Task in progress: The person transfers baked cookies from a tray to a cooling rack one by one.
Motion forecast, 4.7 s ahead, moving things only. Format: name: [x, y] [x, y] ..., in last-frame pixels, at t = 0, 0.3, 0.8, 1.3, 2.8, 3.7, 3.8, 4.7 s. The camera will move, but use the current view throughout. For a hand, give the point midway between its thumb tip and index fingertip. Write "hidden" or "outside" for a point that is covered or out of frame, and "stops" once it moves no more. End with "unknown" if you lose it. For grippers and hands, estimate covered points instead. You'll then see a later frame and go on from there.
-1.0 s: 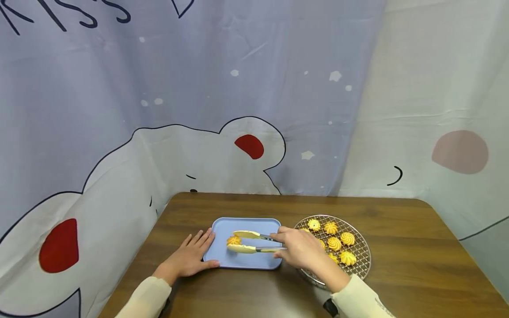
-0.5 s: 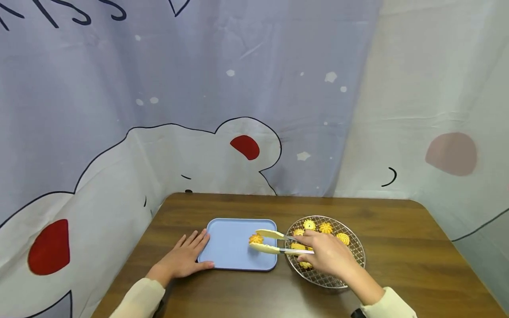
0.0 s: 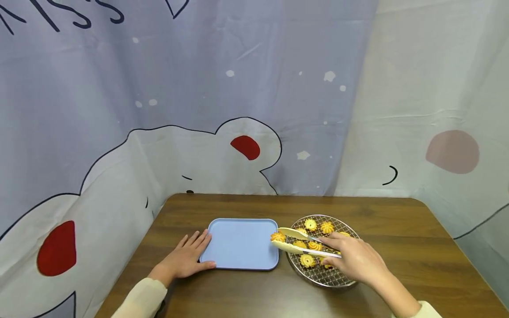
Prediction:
metal tongs with cream tips: [309, 246] [324, 247] [347, 256] [364, 266] [374, 285] [378, 267] [380, 265] [392, 241]
golden swirl cookie: [278, 238] [292, 240] [313, 245] [327, 255] [337, 274] stops
right hand: [316, 249] [332, 253] [355, 263] [372, 275] [387, 290] [392, 276] [394, 273] [402, 248]

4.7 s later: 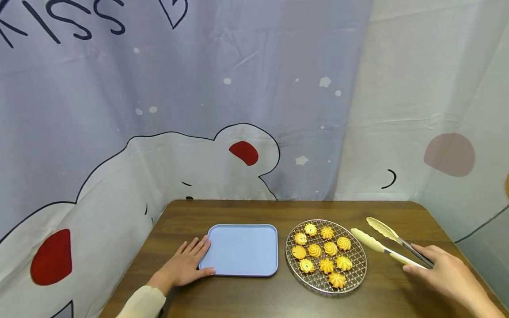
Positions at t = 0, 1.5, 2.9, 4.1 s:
right hand: [402, 254] [403, 243] [401, 255] [398, 243]

